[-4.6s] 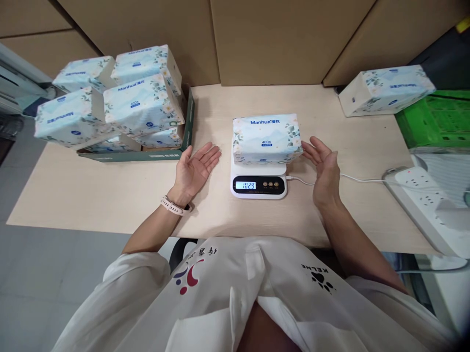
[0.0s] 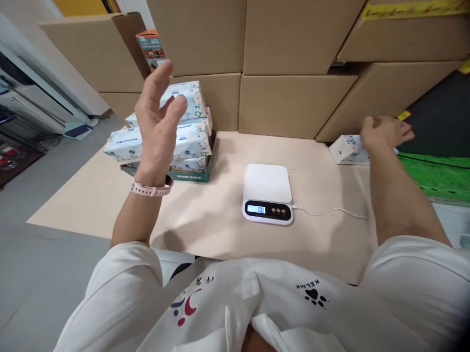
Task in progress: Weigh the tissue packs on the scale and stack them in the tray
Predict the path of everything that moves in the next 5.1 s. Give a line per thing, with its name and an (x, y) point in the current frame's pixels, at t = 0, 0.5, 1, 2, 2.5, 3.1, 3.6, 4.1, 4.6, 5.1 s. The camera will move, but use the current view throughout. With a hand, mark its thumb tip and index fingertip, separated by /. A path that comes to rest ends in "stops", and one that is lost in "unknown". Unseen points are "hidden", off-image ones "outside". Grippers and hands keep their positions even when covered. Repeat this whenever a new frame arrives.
floral Manhua tissue pack: (358, 150) (314, 151) (308, 136) (272, 171) stops
left hand: (184, 91)/(175, 59) (278, 126)/(281, 123) (290, 127)/(301, 126) (222, 165)/(234, 162) stops
right hand: (370, 117)/(362, 122) (362, 137)/(347, 140) (354, 129)/(319, 122) (350, 175)/(335, 163) (360, 173)/(324, 167) (361, 173)/(323, 167) (361, 172)/(321, 169) (360, 172)/(323, 164) (345, 174)/(319, 160) (322, 178)/(306, 165)

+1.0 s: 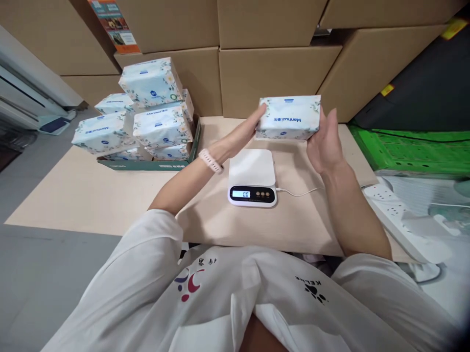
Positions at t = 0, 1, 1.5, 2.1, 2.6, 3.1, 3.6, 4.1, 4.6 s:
floral Manhua tissue pack: (289, 117) (256, 157) stops
left hand: (268, 108)/(282, 106) (202, 152)/(217, 149) stops
right hand: (330, 105)/(298, 101) (328, 154)/(317, 144) (336, 151)/(306, 149) (337, 151)/(304, 149) (337, 151)/(302, 150) (336, 151)/(303, 145) (321, 154)/(300, 141) (301, 159)/(289, 148) unknown

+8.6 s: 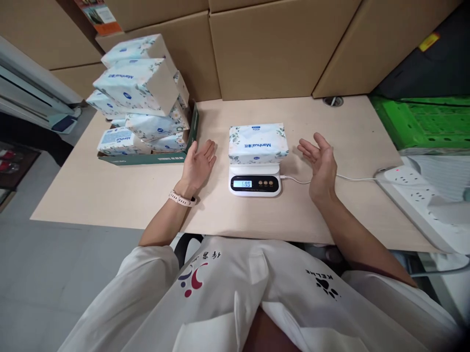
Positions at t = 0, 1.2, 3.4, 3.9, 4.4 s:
floral Manhua tissue pack: (258, 143) (258, 143) (258, 143) (351, 125) (364, 129)
left hand: (195, 139)/(216, 137) (193, 139)/(222, 137) (211, 135)/(238, 139) unknown
right hand: (330, 147)/(311, 131) (333, 151)/(298, 141) (300, 145)/(284, 133) (367, 117)/(377, 111) (301, 102)/(295, 94)

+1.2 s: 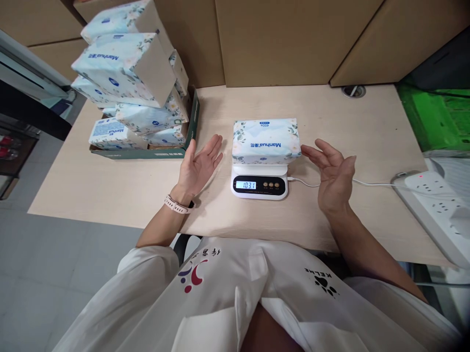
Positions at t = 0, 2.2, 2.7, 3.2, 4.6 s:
floral Manhua tissue pack: (126, 68) (126, 68) (126, 68) (126, 68) (259, 142)
floral Manhua tissue pack: (266, 141) (266, 141) (372, 121) (388, 126) (388, 126)
left hand: (192, 135)/(224, 133) (212, 132)/(243, 136) unknown
right hand: (353, 155)/(312, 140) (315, 146)/(295, 128) (396, 113)/(407, 105) (324, 95)/(315, 83) (301, 156)/(285, 131)

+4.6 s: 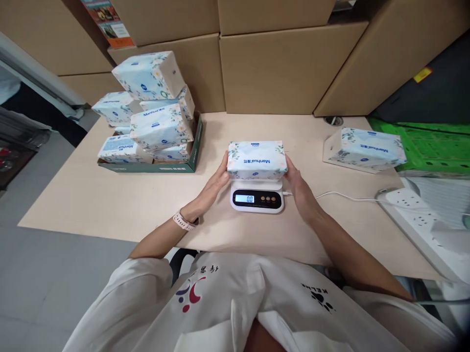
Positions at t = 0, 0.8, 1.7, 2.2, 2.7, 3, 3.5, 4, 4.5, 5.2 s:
left hand: (228, 172)/(230, 148) (193, 155)/(216, 148) (195, 156)/(220, 151) stops
right hand: (294, 172)/(279, 151) (332, 164)/(306, 152) (333, 165)/(303, 154) (334, 164)/(303, 155) (335, 165)/(304, 154) (336, 166)/(306, 154) (336, 165)/(306, 154) (338, 165)/(306, 155) (339, 166)/(304, 154) (332, 168)/(301, 154)

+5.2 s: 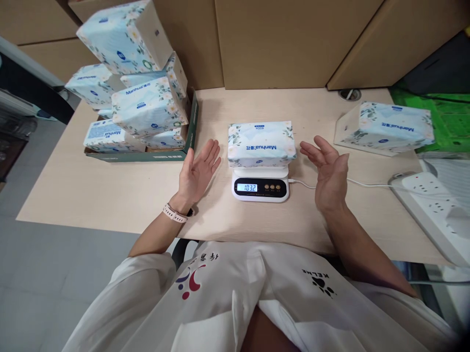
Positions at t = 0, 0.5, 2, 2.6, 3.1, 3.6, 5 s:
floral Manhua tissue pack: (261, 144) (261, 144) (261, 144) (261, 144) (273, 141) (328, 127) (349, 103)
left hand: (190, 142)/(218, 135) (191, 142)/(217, 136) (192, 142)/(216, 133) (191, 144)/(214, 134) (227, 145)/(236, 128) (336, 118)/(298, 97) (88, 96)/(124, 93)
right hand: (350, 153)/(311, 136) (325, 161)/(299, 139) (330, 159)/(307, 134) (323, 161)/(303, 136) (317, 154)/(305, 129) (354, 124)/(364, 110) (158, 61)/(154, 85)

